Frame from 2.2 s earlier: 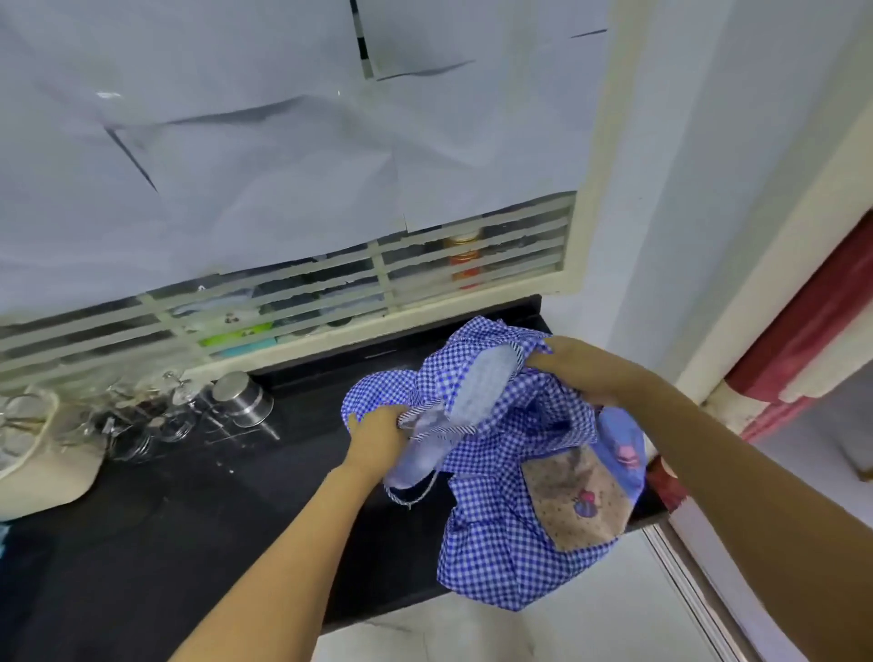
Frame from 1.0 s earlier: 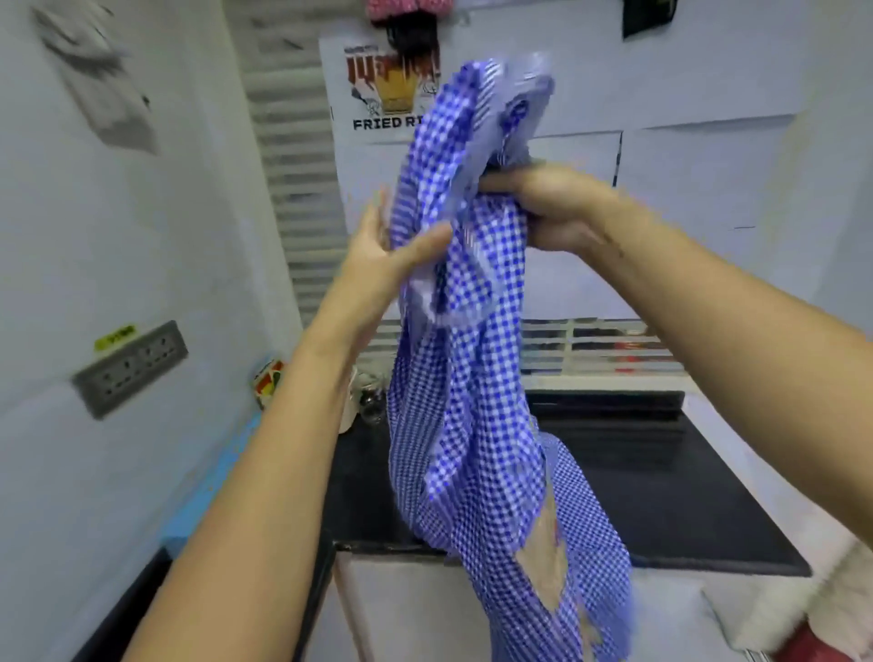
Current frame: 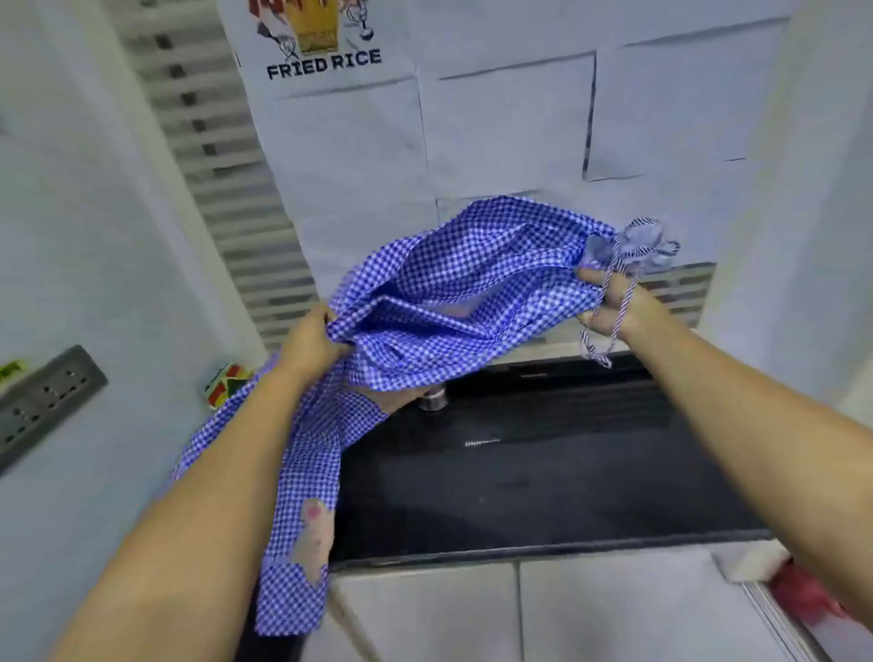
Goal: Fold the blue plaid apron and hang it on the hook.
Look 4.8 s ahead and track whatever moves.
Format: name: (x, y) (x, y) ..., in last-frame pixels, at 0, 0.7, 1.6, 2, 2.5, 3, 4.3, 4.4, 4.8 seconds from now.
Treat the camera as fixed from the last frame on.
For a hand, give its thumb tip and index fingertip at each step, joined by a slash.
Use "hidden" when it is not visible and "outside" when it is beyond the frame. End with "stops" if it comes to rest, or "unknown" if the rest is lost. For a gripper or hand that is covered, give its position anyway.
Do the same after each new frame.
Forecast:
blue plaid apron: (402, 334) (438, 433) (497, 412) (496, 462) (498, 465) (516, 437) (533, 451) (535, 453) (538, 430)
left hand: (344, 348)/(336, 326) (550, 491)/(521, 440) (657, 422)/(664, 428) (583, 515)/(562, 479) (577, 455)/(565, 434) (580, 426)/(558, 416) (545, 411)/(521, 387) (531, 415)/(525, 409) (529, 356)/(534, 338)
right hand: (564, 276)/(561, 272) (618, 458)/(603, 452) (641, 421)/(634, 422) (792, 493)/(800, 501) (688, 463)/(694, 442) (670, 377)/(669, 400) (627, 395)/(621, 377) (627, 398)/(630, 392) (657, 377)/(667, 358)

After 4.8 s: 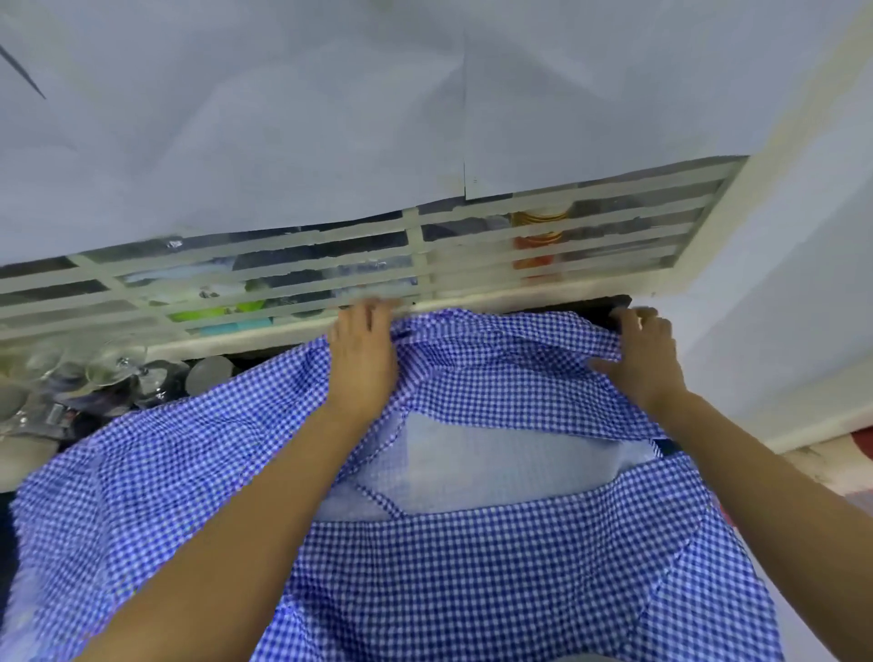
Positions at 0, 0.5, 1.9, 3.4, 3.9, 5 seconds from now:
blue plaid apron: (382, 491) (369, 507) (319, 505) (194, 595) (169, 582) (287, 543)
left hand: (375, 350)/(384, 312) (353, 442)/(309, 442) outside outside (60, 647)/outside (217, 584)/(204, 533)
right hand: (592, 365)/(616, 327) (526, 415)/(517, 409) (287, 602)/(267, 572) (65, 550)/(44, 549) (27, 532)/(24, 535) (293, 397)/(317, 422)

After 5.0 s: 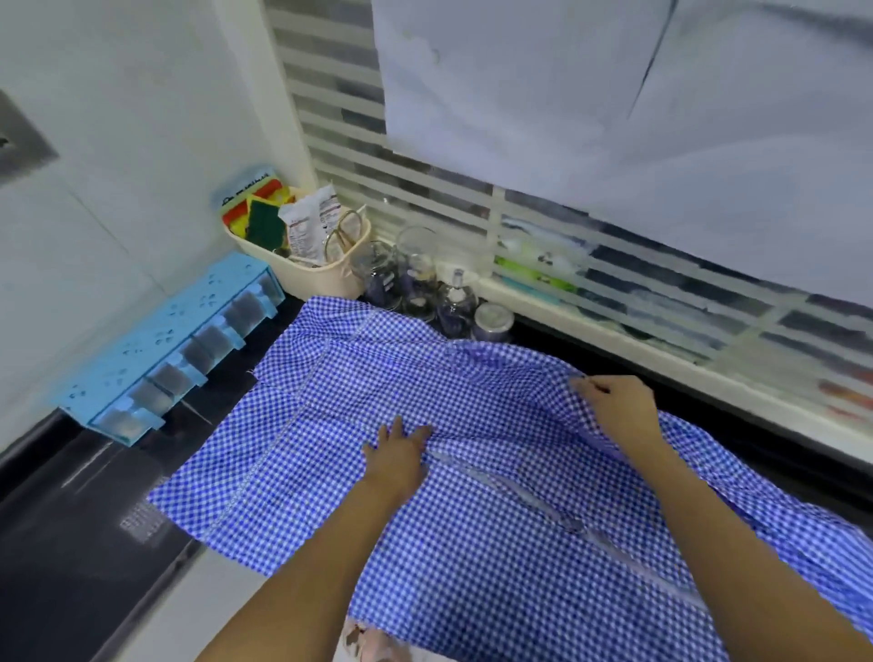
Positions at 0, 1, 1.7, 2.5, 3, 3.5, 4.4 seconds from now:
blue plaid apron: (498, 478) (530, 516) (556, 500) (520, 491) (580, 555) (577, 503) (643, 552)
left hand: (424, 466)/(427, 424) (492, 488)/(487, 444) (587, 588)/(580, 497) (563, 572)/(571, 485) (641, 502)/(618, 513) (588, 385)/(589, 386) (760, 476)/(750, 492)
right hand: (576, 377)/(586, 408) (632, 595)/(615, 560) (643, 442)/(661, 409) outside (744, 560)/(771, 633) outside/(871, 489) (813, 619)/(857, 639)

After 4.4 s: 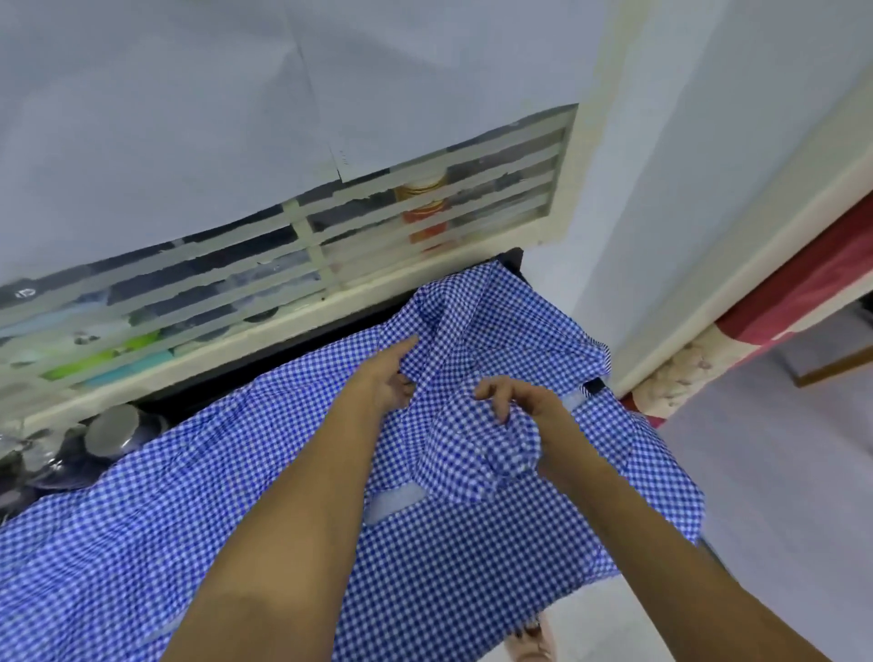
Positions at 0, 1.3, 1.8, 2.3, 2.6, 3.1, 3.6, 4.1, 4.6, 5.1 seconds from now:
blue plaid apron: (382, 498) (414, 468) (392, 464) (407, 483) (413, 497) (388, 583) outside outside outside outside
left hand: (424, 342)/(430, 358) (435, 366)/(381, 371) (624, 553)/(583, 479) (638, 592)/(606, 479) (620, 575)/(594, 503) outside outside outside outside outside/(603, 600)
right hand: (480, 432)/(495, 426) (635, 507)/(633, 524) (649, 572)/(650, 530) outside outside outside outside outside outside (829, 606)/outside

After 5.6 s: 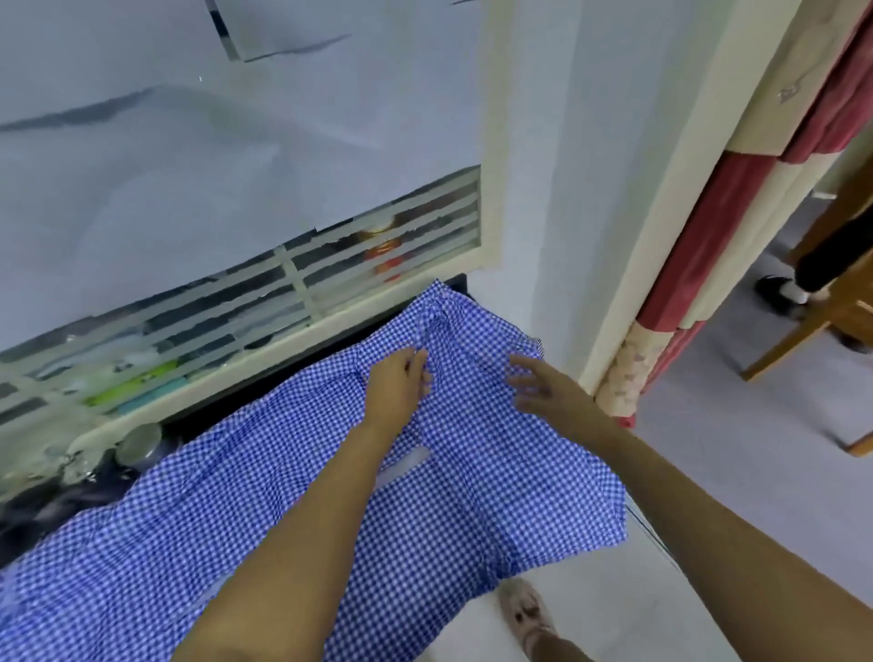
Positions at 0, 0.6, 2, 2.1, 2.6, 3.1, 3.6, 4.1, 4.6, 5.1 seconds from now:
blue plaid apron: (321, 485) (335, 495) (251, 587) (251, 586) (231, 596) (243, 586) (220, 596) (228, 597) (368, 489) (410, 462)
left hand: (422, 354)/(428, 376) (427, 426)/(390, 403) outside outside outside outside outside outside (387, 381)/(378, 385) (433, 428)/(414, 434)
right hand: (515, 402)/(507, 361) (476, 429)/(478, 397) outside/(202, 603) outside/(206, 596) (200, 608)/(221, 549) (182, 646)/(206, 565) outside/(218, 567) (304, 517)/(342, 492) (468, 474)/(489, 434) (551, 414)/(548, 421)

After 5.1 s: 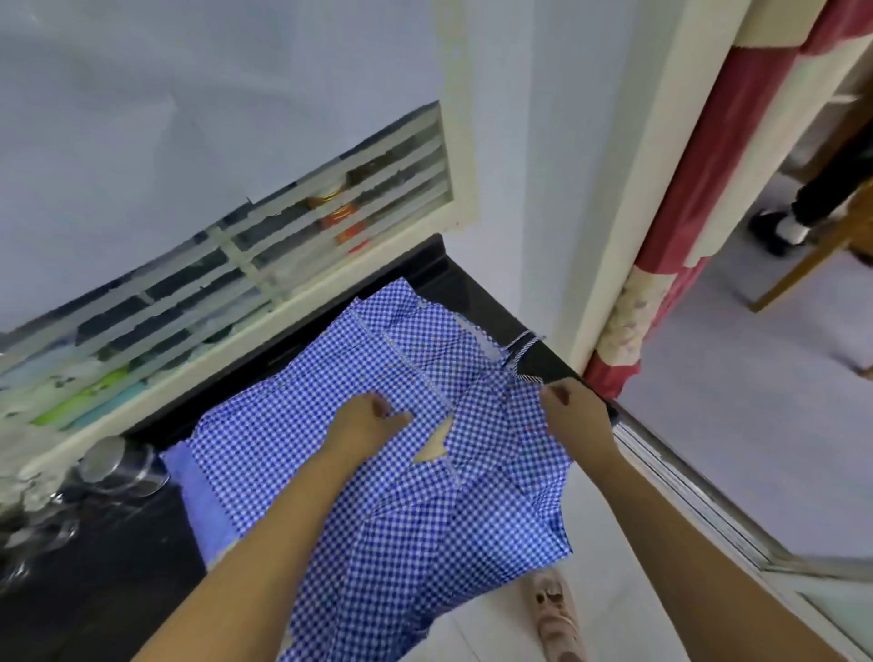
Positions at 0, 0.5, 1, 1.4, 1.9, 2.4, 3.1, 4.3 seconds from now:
blue plaid apron: (389, 457) (366, 482) (360, 494) (364, 482) (375, 480) (352, 500) (356, 494) (360, 495)
left hand: (411, 417)/(392, 424) (401, 607)/(375, 490) (398, 594)/(355, 494) (396, 553)/(355, 485) (312, 612)/(269, 538) (321, 592)/(268, 529) (314, 571)/(263, 529) (239, 606)/(216, 604)
right hand: (541, 389)/(539, 396) (424, 468)/(433, 485) (559, 536)/(535, 540) (444, 607)/(445, 636) outside outside outside (403, 542)/(401, 484)

